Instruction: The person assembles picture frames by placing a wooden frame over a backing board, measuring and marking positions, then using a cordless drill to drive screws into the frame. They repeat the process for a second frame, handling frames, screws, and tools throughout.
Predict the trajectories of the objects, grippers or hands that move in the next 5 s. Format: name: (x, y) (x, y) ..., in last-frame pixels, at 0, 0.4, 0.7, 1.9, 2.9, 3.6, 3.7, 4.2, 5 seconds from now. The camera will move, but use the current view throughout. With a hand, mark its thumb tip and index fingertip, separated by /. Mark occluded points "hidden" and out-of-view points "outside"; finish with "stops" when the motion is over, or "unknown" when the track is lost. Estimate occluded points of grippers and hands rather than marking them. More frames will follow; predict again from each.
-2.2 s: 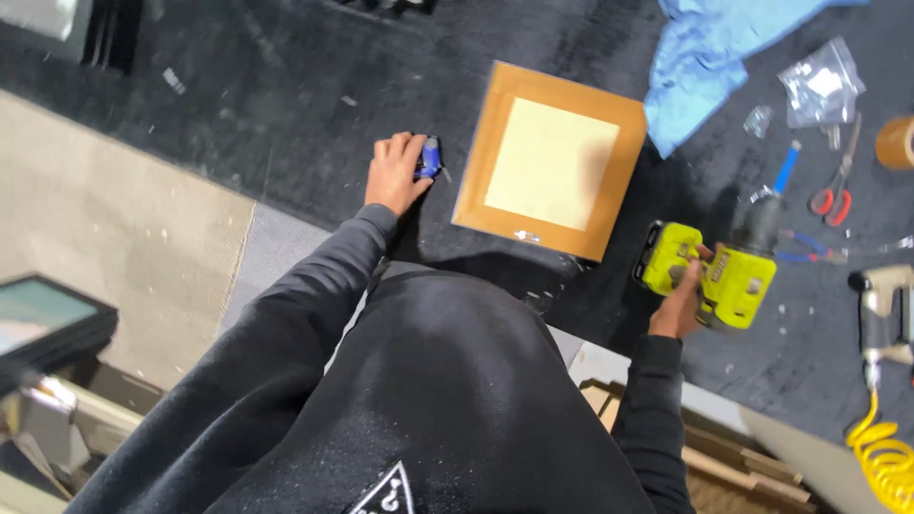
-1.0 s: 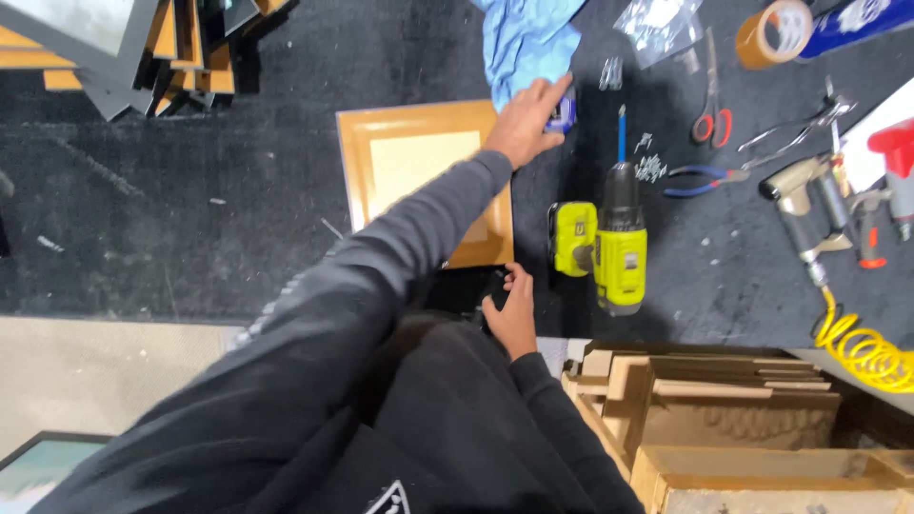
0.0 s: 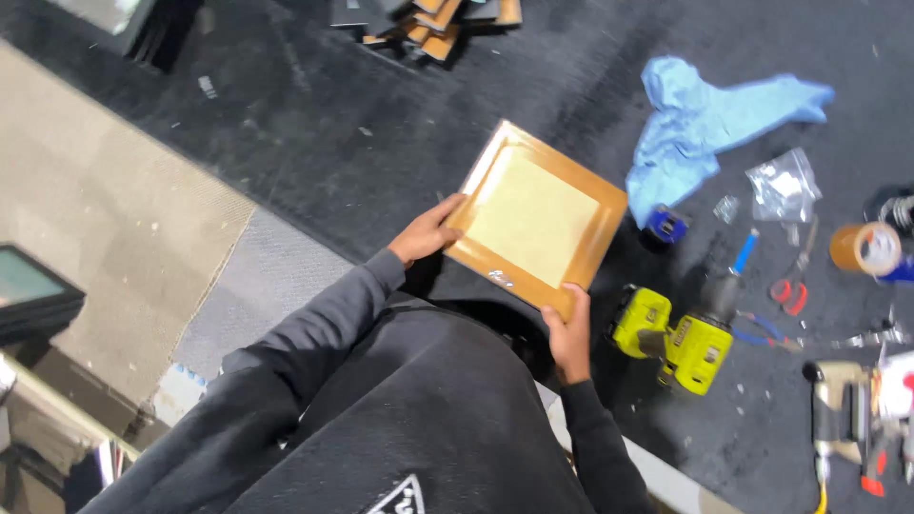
black picture frame with brown taped back: (534, 218) (541, 256) (542, 225) outside outside outside outside outside outside
left hand: (464, 233)/(466, 193) (433, 205)/(448, 196) (450, 191)/(459, 187) outside outside outside outside outside outside
right hand: (547, 302)/(570, 278) (614, 308)/(611, 289) (628, 280)/(629, 272) outside outside outside outside outside outside

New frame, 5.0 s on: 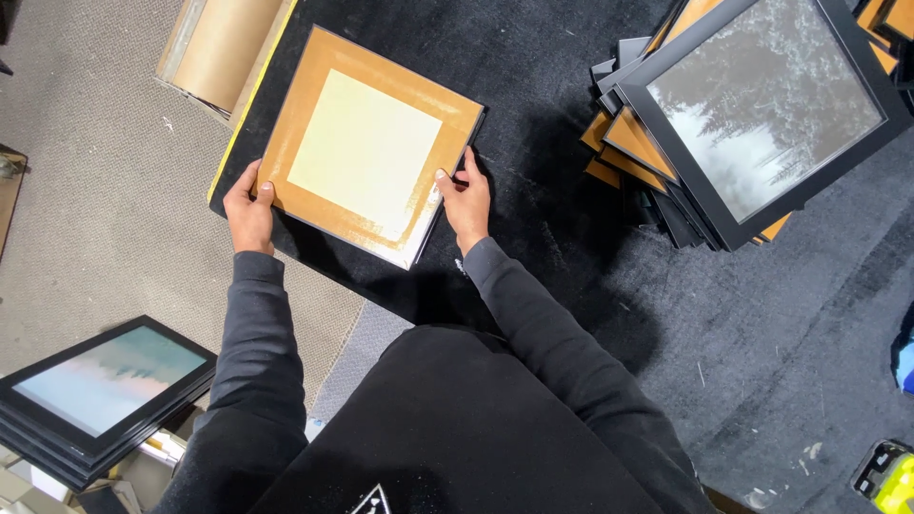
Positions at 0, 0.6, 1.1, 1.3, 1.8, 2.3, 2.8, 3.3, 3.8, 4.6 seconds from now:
blue tape measure: outside outside outside outside outside outside outside outside outside (695, 455)
black picture frame with brown taped back: (764, 103) (764, 103) (764, 103) (764, 103) (757, 112) (772, 109) (888, 337) outside (764, 378) (769, 373)
left hand: (268, 181)/(259, 159) (287, 139)/(283, 139) (274, 137)/(289, 146) (270, 134)/(285, 142) (190, 142)/(192, 122) (165, 282)/(167, 261) (500, 312)/(514, 305) outside (712, 402)/(705, 366) (763, 505)/(753, 468)
right hand: (442, 175)/(472, 150) (430, 193)/(465, 171) (437, 186)/(464, 179) (503, 206)/(503, 182) (734, 230)/(717, 232) (768, 223)/(770, 225) outside outside (911, 390)/outside (706, 502)/(716, 459)

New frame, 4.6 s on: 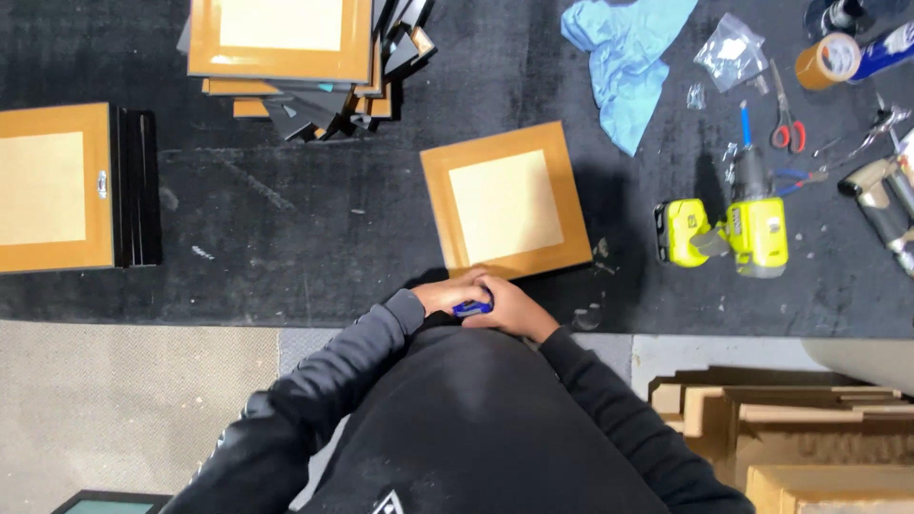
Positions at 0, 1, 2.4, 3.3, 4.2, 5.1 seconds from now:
blue tape measure: (473, 304) (425, 308) (430, 320) (568, 285) (658, 132) (658, 145)
small metal picture hanger: hidden hidden hidden hidden (711, 97) (767, 217)
left hand: (489, 300)/(496, 281) (447, 291)/(449, 301) (451, 307)/(454, 316) (576, 299)/(579, 288) (665, 142)/(678, 118) (783, 222)/(777, 207)
right hand: (461, 331)/(473, 293) (517, 266)/(524, 267) (522, 296)/(524, 294) (745, 306)/(741, 298) (710, 100)/(721, 92) (778, 225)/(771, 220)

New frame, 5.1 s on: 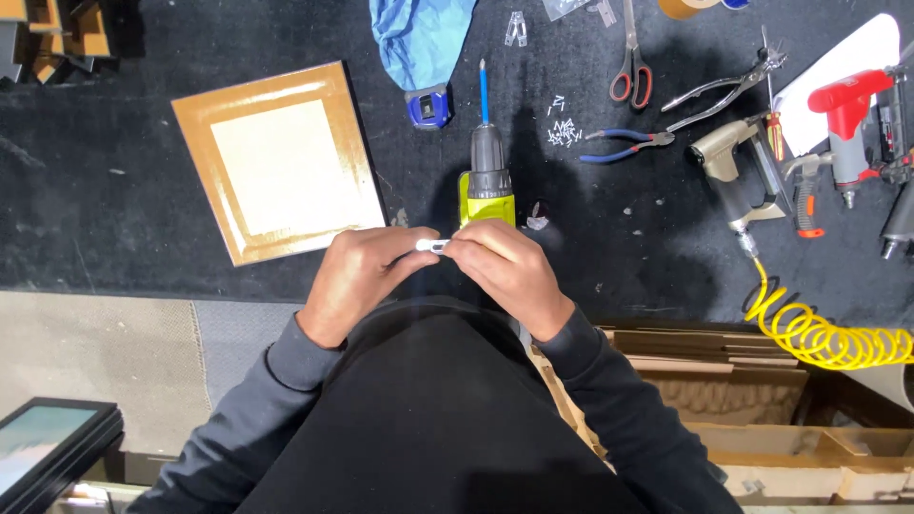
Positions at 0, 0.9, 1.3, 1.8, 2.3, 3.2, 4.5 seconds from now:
small metal picture hanger: (433, 246) (343, 242) (344, 235) (333, 233) (330, 241) (334, 241) (294, 256)
left hand: (438, 257)/(438, 235) (336, 254)/(328, 243) (338, 249)/(330, 236) (327, 246)/(319, 237) (325, 255)/(317, 246) (326, 254)/(317, 246) (284, 258)/(280, 256)
right hand: (458, 251)/(449, 246) (572, 139)/(576, 115) (568, 136)/(569, 129) (576, 127)/(576, 121) (578, 128)/(574, 121) (568, 131)/(568, 125) (689, 295)/(685, 299)

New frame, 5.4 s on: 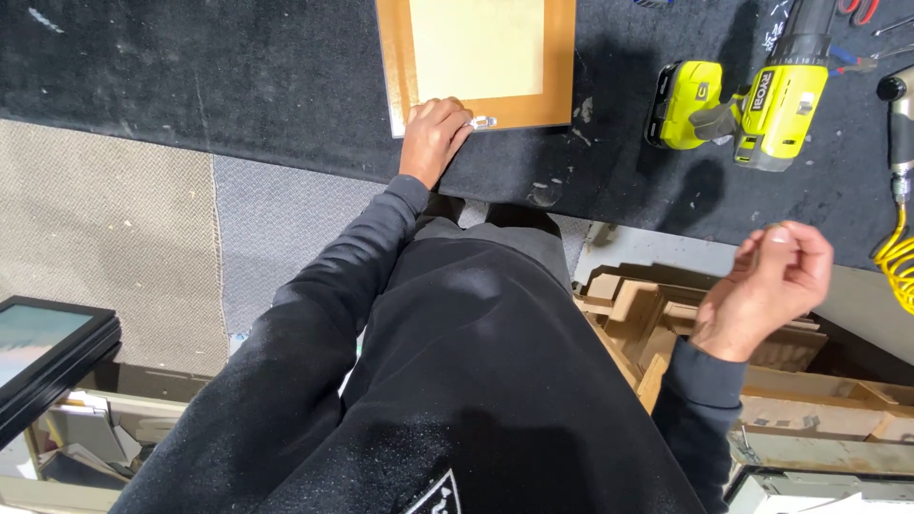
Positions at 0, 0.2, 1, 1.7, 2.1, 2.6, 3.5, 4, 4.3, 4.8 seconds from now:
lime green cordless drill: (754, 107) (754, 107) (754, 107) (754, 107) (754, 107) (754, 107) (720, 164) (565, 207) (544, 195) (540, 200)
small silver screws: (778, 228) (754, 218) (538, 182) (582, 128) (619, 100) (585, 106) (461, 102) (418, 56) (411, 41) (405, 31)
left hand: (472, 125)/(471, 120) (472, 125)/(472, 120) (494, 142)/(532, 168) (575, 115)/(588, 123) (615, 105)/(621, 99) (586, 108)/(587, 112) (452, 101)/(466, 101) (404, 56)/(430, 16) (402, 34)/(416, 7) (399, 10)/outside
right hand: (778, 226)/(783, 230) (754, 226)/(759, 226) (544, 190)/(544, 184) (590, 130)/(588, 129) (631, 103)/(632, 92) (650, 182)/(645, 174) (683, 158)/(689, 150) (537, 222)/(547, 214) (525, 208)/(536, 198) (533, 218)/(545, 207)

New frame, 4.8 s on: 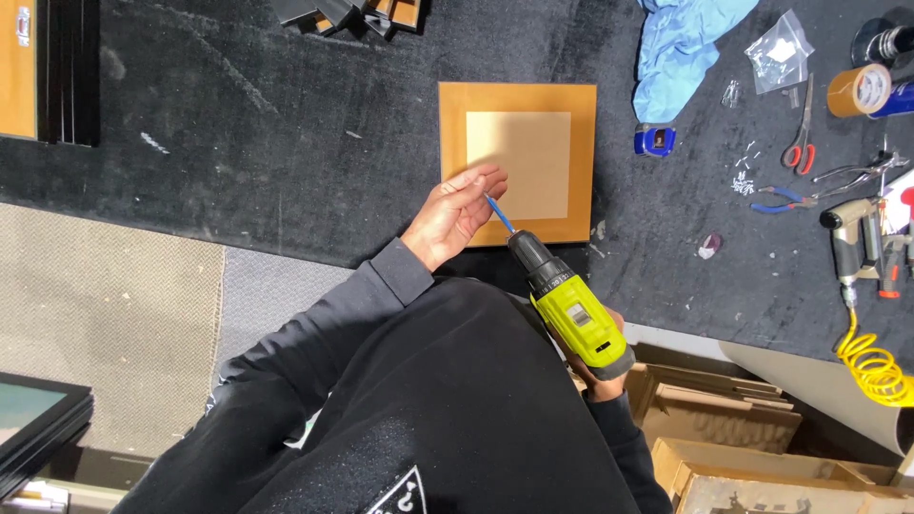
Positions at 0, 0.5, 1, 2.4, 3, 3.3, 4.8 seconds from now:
lime green cordless drill: (574, 311) (576, 325) (601, 322) (588, 279) (581, 274) (579, 271) (576, 270)
small silver screws: (484, 191) (500, 206) (532, 213) (525, 240) hidden hidden hidden
left hand: (483, 179)/(492, 165) (501, 197)/(512, 193) (540, 209)/(541, 205) (509, 236)/(536, 238) (516, 242)/(522, 217) stops
right hand: (565, 324)/(576, 316) (563, 330)/(579, 320) (571, 338)/(596, 325) (570, 298)/(601, 294) (567, 297)/(593, 293) (571, 292)/(593, 292) (577, 294)/(593, 290)

